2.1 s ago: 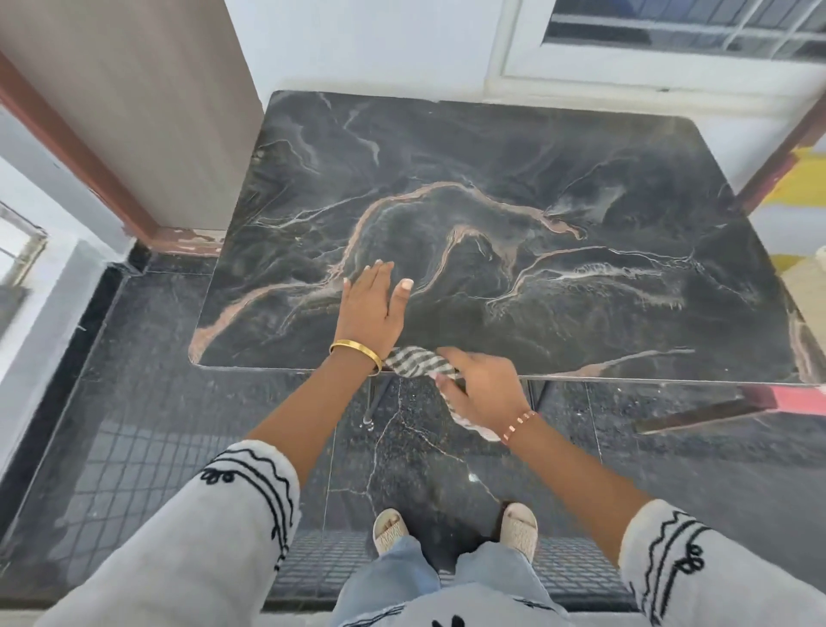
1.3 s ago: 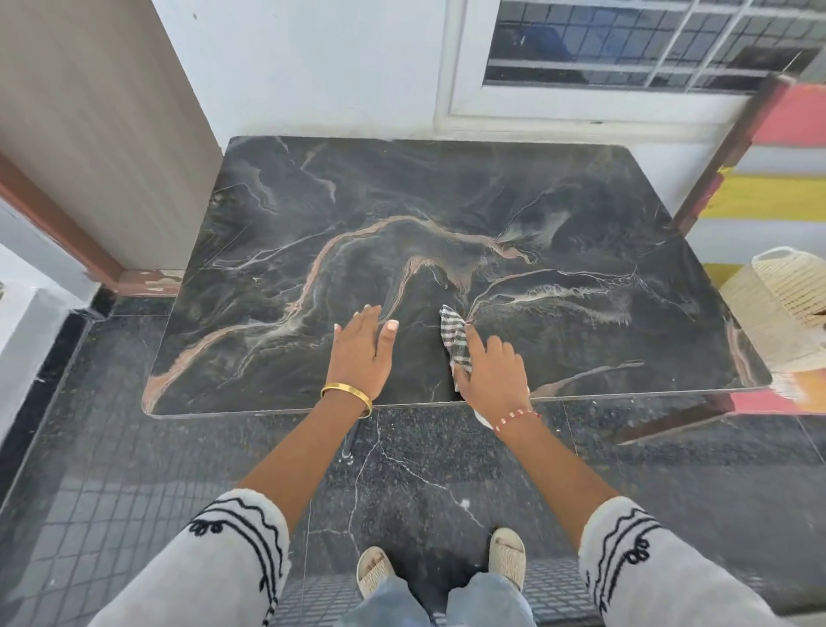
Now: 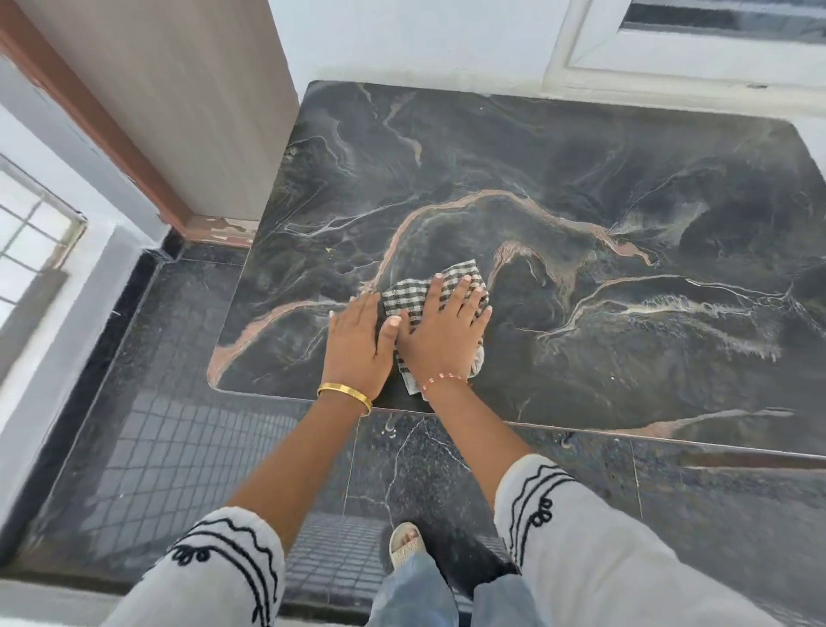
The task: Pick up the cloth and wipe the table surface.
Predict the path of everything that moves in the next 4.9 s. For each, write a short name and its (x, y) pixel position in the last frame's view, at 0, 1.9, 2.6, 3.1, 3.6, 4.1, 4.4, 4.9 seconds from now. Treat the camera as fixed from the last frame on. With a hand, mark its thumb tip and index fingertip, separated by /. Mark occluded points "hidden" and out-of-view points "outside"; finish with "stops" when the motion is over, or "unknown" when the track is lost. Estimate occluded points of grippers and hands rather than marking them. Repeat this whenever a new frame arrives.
black and white checkered cloth: (432, 304) outside outside outside outside outside outside outside
left hand: (390, 314)/(373, 291) outside/(792, 383) outside outside outside outside outside outside
right hand: (405, 312)/(441, 277) outside outside outside outside outside outside outside

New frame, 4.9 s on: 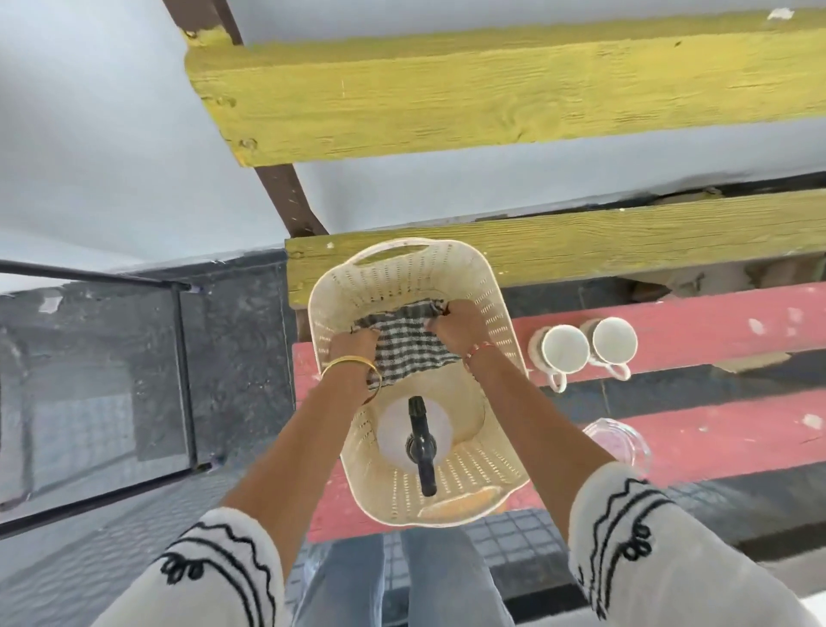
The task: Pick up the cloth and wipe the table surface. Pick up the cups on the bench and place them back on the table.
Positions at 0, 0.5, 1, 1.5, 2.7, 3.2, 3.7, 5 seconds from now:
white cup: (560, 350) (560, 350) (560, 350) (560, 350) (568, 352) (592, 340) (571, 294) hidden
white cup: (610, 341) (610, 341) (610, 341) hidden (604, 340) (634, 334) (651, 272) hidden
left hand: (381, 336)/(375, 341) (367, 327)/(352, 310) (360, 323)/(366, 303) (536, 349)/(552, 337) (555, 367)/(540, 379) (597, 360)/(578, 367) (572, 325)/(554, 366) unknown
right hand: (430, 325)/(440, 327) (432, 329)/(443, 293) (465, 330)/(453, 309) (616, 362)/(609, 342) (610, 367)/(610, 381) (628, 362)/(619, 375) (637, 321)/(615, 348) unknown

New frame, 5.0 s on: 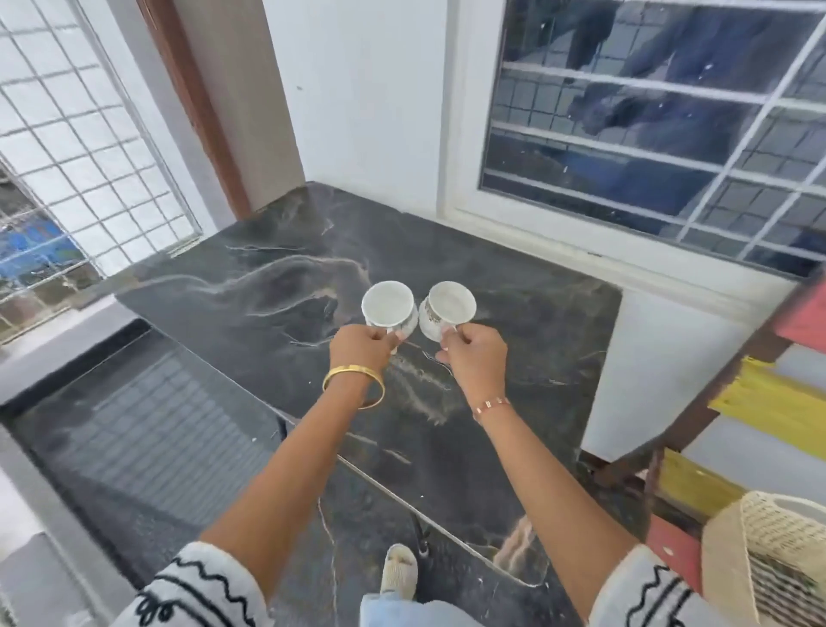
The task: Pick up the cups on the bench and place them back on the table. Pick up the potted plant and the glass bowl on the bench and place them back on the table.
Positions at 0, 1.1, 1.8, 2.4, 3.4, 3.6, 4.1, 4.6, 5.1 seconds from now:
white cup: (390, 309) (326, 269) (327, 276) (323, 273) (327, 280) stops
white cup: (448, 309) (380, 297) (392, 305) stops
left hand: (398, 331)/(392, 350) (312, 272)/(311, 287) (310, 275)/(312, 286) (300, 265)/(301, 265) (536, 479)/(551, 465) (644, 568)/(658, 548) outside outside outside
right hand: (447, 329)/(451, 354) (372, 307)/(369, 322) (381, 312)/(378, 326) (372, 308)/(389, 317) (583, 532)/(620, 532) outside outside outside outside

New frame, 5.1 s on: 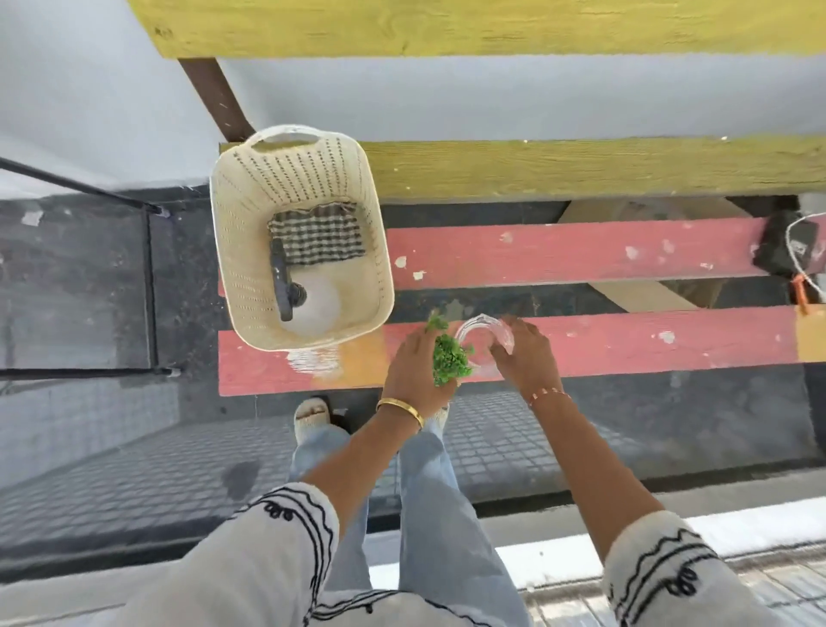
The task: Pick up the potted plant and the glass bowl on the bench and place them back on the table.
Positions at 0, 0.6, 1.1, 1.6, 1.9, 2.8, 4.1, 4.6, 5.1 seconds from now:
small green potted plant: (447, 356) (447, 354) (425, 375) (280, 436) (128, 476) outside outside outside outside
clear glass bowl: (483, 341) (483, 342) (468, 352) (343, 396) (211, 419) outside outside outside outside
left hand: (454, 379)/(439, 330) (451, 378)/(445, 327) (425, 396)/(416, 347) (277, 469)/(253, 412) (122, 512)/(71, 464) outside outside outside outside
right hand: (495, 347)/(503, 322) (514, 352)/(510, 327) (498, 355)/(484, 341) (369, 394)/(364, 375) (235, 425)/(229, 420) outside outside outside outside

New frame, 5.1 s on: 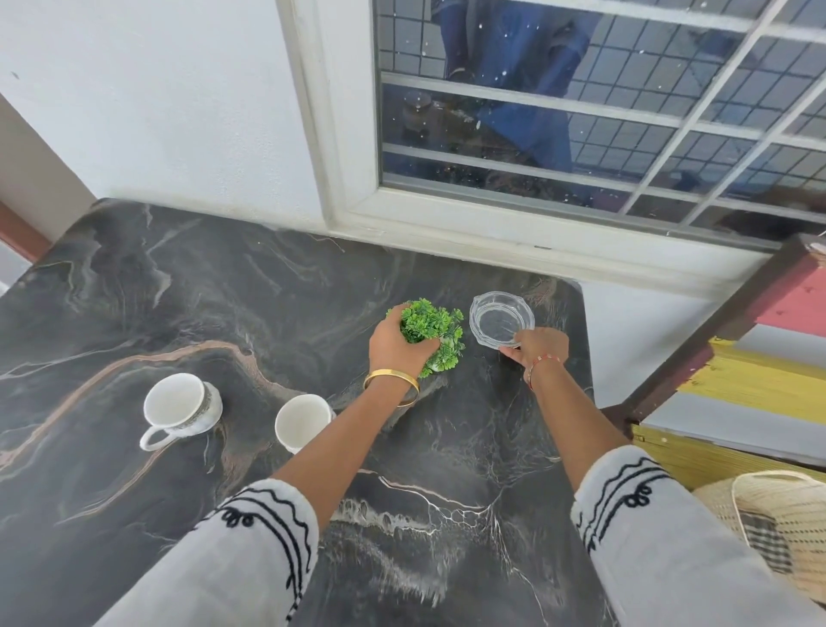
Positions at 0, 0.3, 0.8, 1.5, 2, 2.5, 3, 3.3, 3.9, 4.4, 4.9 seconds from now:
small green potted plant: (432, 334) (430, 339) (431, 365) (383, 488) (183, 433) (82, 320) (53, 304) (79, 255) (113, 202) stops
left hand: (439, 339)/(415, 308) (438, 343)/(414, 312) (441, 369)/(416, 338) (378, 486)/(336, 406) (163, 414)/(155, 374) (73, 298)/(104, 307) (44, 288)/(83, 297) (64, 239)/(100, 254) (103, 191)/(125, 208) (95, 205)/(106, 214) (75, 258)/(76, 242)
right hand: (513, 319)/(512, 335) (523, 317)/(510, 339) (458, 336)/(449, 358) (400, 441)/(381, 442) (190, 395)/(180, 408) (76, 287)/(85, 299) (50, 271)/(51, 284) (89, 226)/(90, 240) (121, 173)/(135, 197) (141, 187)/(171, 220) (184, 251)/(191, 289)

